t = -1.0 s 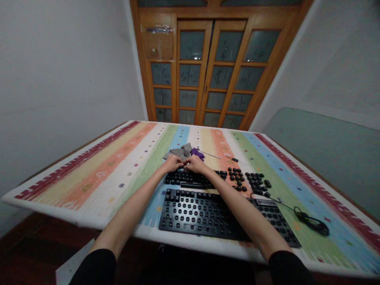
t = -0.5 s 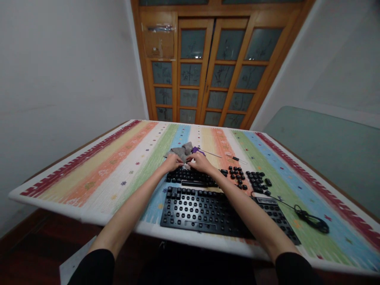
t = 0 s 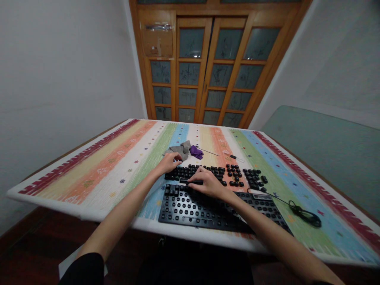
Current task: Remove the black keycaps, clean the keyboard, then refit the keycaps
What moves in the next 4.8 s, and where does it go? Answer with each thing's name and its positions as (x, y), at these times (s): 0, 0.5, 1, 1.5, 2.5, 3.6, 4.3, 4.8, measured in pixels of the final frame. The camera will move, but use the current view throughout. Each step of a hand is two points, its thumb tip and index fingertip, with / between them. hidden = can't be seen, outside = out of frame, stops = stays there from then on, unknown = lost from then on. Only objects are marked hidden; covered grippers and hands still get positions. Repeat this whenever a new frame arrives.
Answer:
black keycap: (187, 184) (187, 193) (186, 193) (186, 193) (186, 193) (187, 193) hidden hidden
black keycap: (178, 161) (180, 190) (182, 193) (182, 193) (182, 193) (183, 193) hidden hidden
left hand: (180, 163)/(182, 161) (180, 191)/(182, 191) (181, 196)/(183, 197) (182, 195)/(183, 197) (183, 196)/(184, 195) (185, 196)/(186, 196) (186, 196)/(187, 197) (189, 164)/(191, 164)
right hand: (190, 186)/(187, 184) (189, 198)/(187, 197) (187, 197)/(186, 197) (187, 197)/(186, 198) (187, 196)/(184, 196) (187, 197)/(186, 199) (187, 199)/(187, 198) (196, 166)/(193, 166)

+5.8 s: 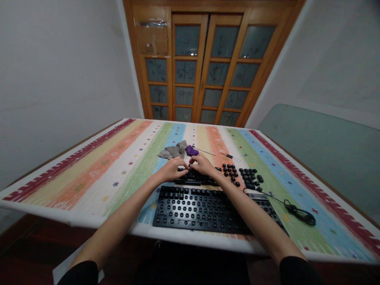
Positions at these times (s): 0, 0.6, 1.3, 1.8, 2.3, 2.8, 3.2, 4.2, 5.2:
black keycap: (186, 169) (188, 196) (188, 196) (187, 195) (187, 195) hidden hidden hidden hidden
black keycap: (190, 165) (192, 196) (192, 196) (192, 196) (191, 196) (192, 195) (192, 195) hidden hidden
left hand: (187, 171)/(188, 172) (187, 200)/(189, 201) (187, 199)/(189, 201) (188, 198)/(190, 200) (186, 201)/(185, 202) (190, 200)/(191, 198) (190, 198)/(191, 197) (193, 199)/(192, 198) (193, 165)/(195, 168)
right hand: (192, 165)/(189, 165) (195, 198)/(191, 199) (193, 199)/(191, 202) (194, 200)/(190, 202) (193, 199)/(190, 201) (194, 199)/(191, 200) (193, 198)/(190, 200) (195, 196)/(193, 198) (199, 164)/(197, 166)

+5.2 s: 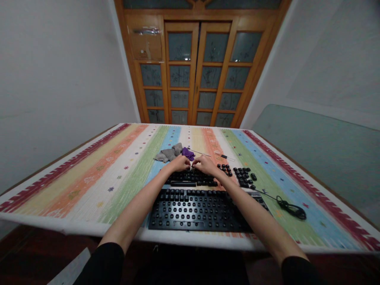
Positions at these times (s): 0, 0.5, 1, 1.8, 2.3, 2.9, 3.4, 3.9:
black keycap: (189, 167) (191, 174) (193, 196) (193, 196) (193, 196) hidden hidden hidden
black keycap: (194, 166) (198, 192) (197, 196) (197, 196) (197, 196) hidden hidden hidden
left hand: (188, 167)/(190, 169) (192, 175)/(191, 176) (194, 199)/(194, 201) (192, 200)/(195, 201) (193, 203)/(192, 203) (194, 182)/(193, 183) (194, 168)/(198, 170) (196, 168)/(198, 169)
right hand: (195, 166)/(192, 167) (199, 195)/(197, 195) (198, 200)/(196, 202) (197, 200)/(194, 202) (197, 201)/(194, 202) (200, 181)/(198, 183) (203, 168)/(199, 170) (201, 168)/(198, 167)

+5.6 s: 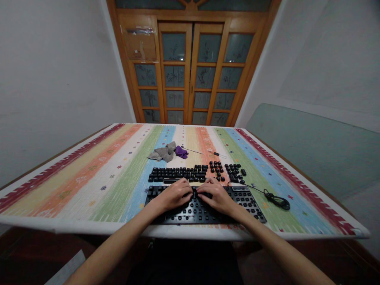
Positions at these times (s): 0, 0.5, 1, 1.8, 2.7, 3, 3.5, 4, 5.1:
black keycap: hidden hidden hidden hidden (205, 167) (206, 167) (206, 166) (208, 165) (214, 191)
left hand: (192, 195)/(194, 197) (193, 196)/(194, 197) (194, 198)/(193, 201) (193, 199)/(192, 200) (196, 164)/(200, 167) (196, 166)/(201, 169) (195, 166)/(200, 169) (196, 166)/(201, 169) (198, 164)/(202, 165)
right hand: (199, 195)/(195, 196) (199, 194)/(196, 195) (198, 197)/(193, 196) (199, 198)/(194, 199) (209, 166)/(204, 168) (209, 167)/(204, 168) (209, 166)/(204, 168) (213, 166)/(209, 167) (220, 196)/(211, 195)

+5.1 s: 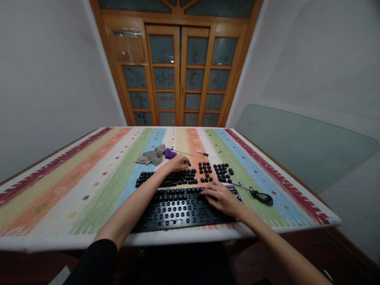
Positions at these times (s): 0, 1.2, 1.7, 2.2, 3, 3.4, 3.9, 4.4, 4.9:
black keycap: (188, 165) (196, 193) (195, 193) stops
left hand: (187, 165)/(191, 167) (193, 198)/(197, 199) (192, 197)/(196, 198) (193, 197)/(196, 198) (192, 198)/(195, 198) (193, 198)/(195, 198) stops
right hand: (207, 197)/(200, 197) (209, 196)/(200, 196) (208, 197)/(200, 196) (208, 197)/(200, 195) (206, 197)/(198, 195) (207, 197)/(198, 196) (202, 199)/(199, 198) (196, 198)/(194, 199) (197, 196)/(192, 196)

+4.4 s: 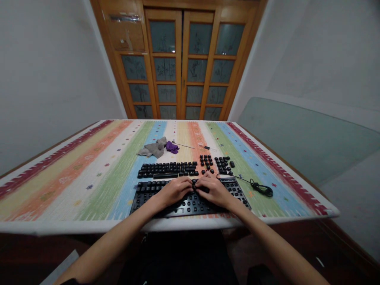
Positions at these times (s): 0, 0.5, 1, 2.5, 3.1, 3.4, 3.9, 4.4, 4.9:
black keycap: hidden hidden hidden hidden (195, 163) (197, 163) (205, 185) stops
left hand: (192, 189)/(194, 190) (192, 189)/(195, 192) (191, 189)/(194, 192) (193, 191)/(191, 188) (183, 163)/(190, 165) (185, 162)/(191, 166) (189, 162)/(189, 166) (186, 163)/(190, 166) (185, 164)/(191, 166)
right hand: (197, 189)/(195, 190) (198, 188)/(193, 188) (197, 188)/(193, 190) (206, 171)/(202, 169) (198, 163)/(196, 163) (197, 164)/(196, 164) (207, 188)/(203, 188) (208, 194)/(202, 194) (205, 194)/(205, 195)

